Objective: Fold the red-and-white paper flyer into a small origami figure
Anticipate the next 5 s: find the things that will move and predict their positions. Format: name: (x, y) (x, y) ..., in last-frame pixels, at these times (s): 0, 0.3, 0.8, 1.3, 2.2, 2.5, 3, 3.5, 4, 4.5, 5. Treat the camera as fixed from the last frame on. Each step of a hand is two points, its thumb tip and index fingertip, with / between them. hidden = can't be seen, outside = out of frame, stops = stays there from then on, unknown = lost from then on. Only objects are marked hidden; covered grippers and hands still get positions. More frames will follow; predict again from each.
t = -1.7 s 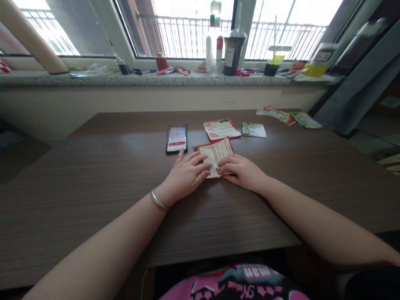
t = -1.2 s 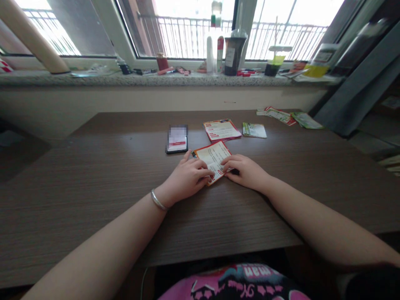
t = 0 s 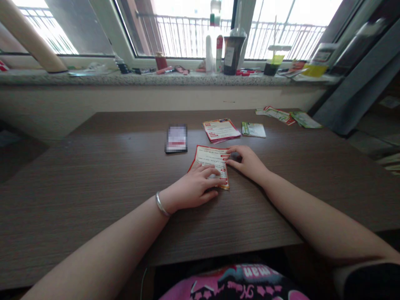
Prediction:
left hand: (218, 194)/(229, 184) (217, 195)/(229, 183) (217, 195)/(228, 185) (217, 195)/(228, 182) (215, 187)/(216, 166) (214, 186)/(213, 151) (216, 189)/(215, 151) (217, 183)/(213, 147) (214, 176)/(217, 161) (214, 171)/(213, 166) (213, 170)/(213, 167)
right hand: (226, 161)/(226, 154) (227, 158)/(227, 156) (228, 160)/(228, 161) (226, 160)/(231, 154) (228, 162)/(227, 161) (227, 163)/(226, 159) (226, 161)/(228, 157) (224, 166)/(224, 162) (224, 171)/(224, 172) (223, 172)/(221, 163) (223, 170)/(221, 169)

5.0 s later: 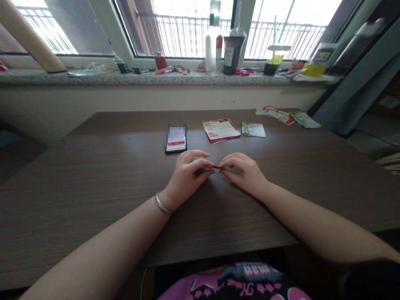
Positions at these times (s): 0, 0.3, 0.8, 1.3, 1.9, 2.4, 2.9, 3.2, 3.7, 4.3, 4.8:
red-and-white paper flyer: (212, 168) (212, 167) (213, 160) (215, 160) (218, 165) (218, 166) (217, 166) (217, 166) (216, 164) (215, 161) (216, 159)
left hand: (212, 170)/(212, 167) (213, 171)/(214, 164) (213, 170)/(213, 169) (210, 169)/(210, 169) (214, 174)/(218, 171) (215, 173)/(214, 173) (215, 174)/(215, 176) (215, 174)/(215, 177) (212, 173)/(212, 174) (211, 173)/(212, 173) (206, 166)/(208, 164)
right hand: (222, 171)/(219, 170) (223, 170)/(220, 169) (225, 169)/(223, 168) (225, 167)/(224, 165) (222, 172)/(221, 173) (222, 172)/(221, 174) (224, 173)/(223, 174) (226, 171)/(223, 172) (226, 169)/(225, 171) (226, 167)/(225, 169) (228, 164)/(227, 166)

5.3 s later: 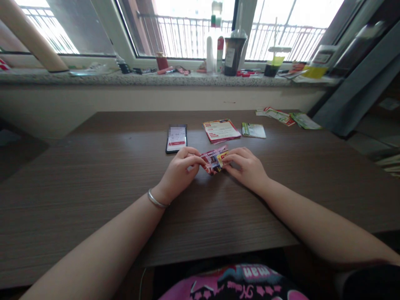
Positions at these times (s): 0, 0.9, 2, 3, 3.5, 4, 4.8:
red-and-white paper flyer: (214, 160) (215, 160) (210, 164) (210, 163) (209, 165) (210, 168) (212, 168)
left hand: (199, 163)/(206, 166) (201, 164)/(207, 159) (201, 171)/(205, 166) (212, 186)/(219, 184) (212, 190)/(220, 186) (214, 193)/(224, 186) (215, 195)/(228, 187)
right hand: (225, 165)/(223, 162) (228, 162)/(221, 157) (224, 176)/(222, 178) (225, 169)/(224, 170) (226, 165)/(224, 167) (230, 160)/(226, 159) (228, 158)/(227, 157)

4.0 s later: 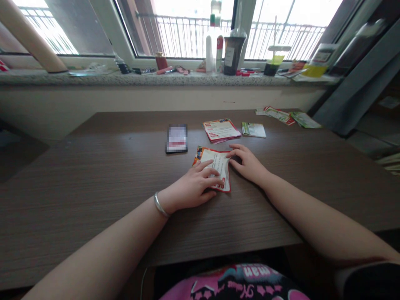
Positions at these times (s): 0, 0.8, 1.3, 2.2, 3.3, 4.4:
left hand: (215, 193)/(225, 186) (216, 195)/(229, 186) (216, 195)/(228, 186) (218, 191)/(223, 174) (220, 186)/(217, 150) (217, 173)/(216, 163)
right hand: (231, 160)/(226, 158) (229, 158)/(228, 157) (227, 162)/(226, 155) (226, 164)/(227, 160) (225, 165)/(225, 163) (222, 169)/(220, 167)

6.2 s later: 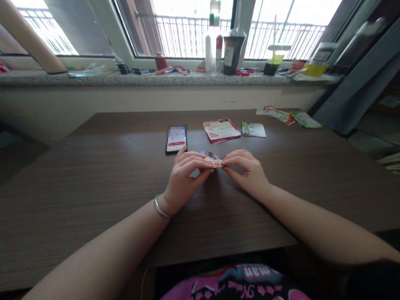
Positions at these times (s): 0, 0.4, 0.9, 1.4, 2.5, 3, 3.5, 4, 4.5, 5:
left hand: (212, 169)/(212, 168) (214, 171)/(213, 171) (213, 170)/(212, 171) (210, 170)/(210, 170) (215, 174)/(217, 175) (214, 175)/(215, 177) (211, 173)/(212, 176) (211, 173)/(211, 176) (211, 174)/(211, 176) (210, 170)/(209, 164)
right hand: (224, 167)/(221, 165) (223, 168)/(222, 165) (224, 167)/(221, 168) (225, 167)/(223, 167) (222, 175)/(220, 175) (222, 173)/(221, 176) (224, 171)/(222, 172) stops

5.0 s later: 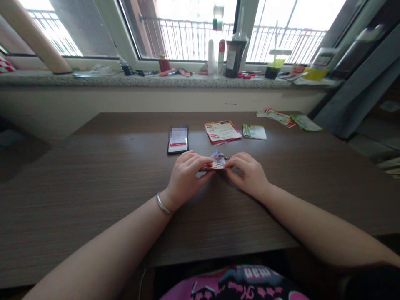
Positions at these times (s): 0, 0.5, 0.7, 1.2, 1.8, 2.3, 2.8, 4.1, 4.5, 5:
red-and-white paper flyer: (216, 162) (217, 160) (215, 159) (215, 163) (213, 163) (204, 178) (204, 177) (213, 171) stops
left hand: (213, 171)/(212, 165) (212, 174)/(209, 153) (211, 175)/(209, 151) (210, 174)/(214, 156) (213, 172)/(214, 156) (202, 164)/(198, 160) (198, 168)/(201, 164) (211, 182)/(212, 160) (203, 191)/(212, 169) (202, 189)/(208, 170)
right hand: (227, 168)/(226, 170) (227, 163)/(228, 163) (225, 165)/(225, 166) (227, 165)/(229, 151) (229, 167)/(226, 161) (226, 179)/(222, 179) (227, 178)/(221, 178) (233, 168)/(226, 165) stops

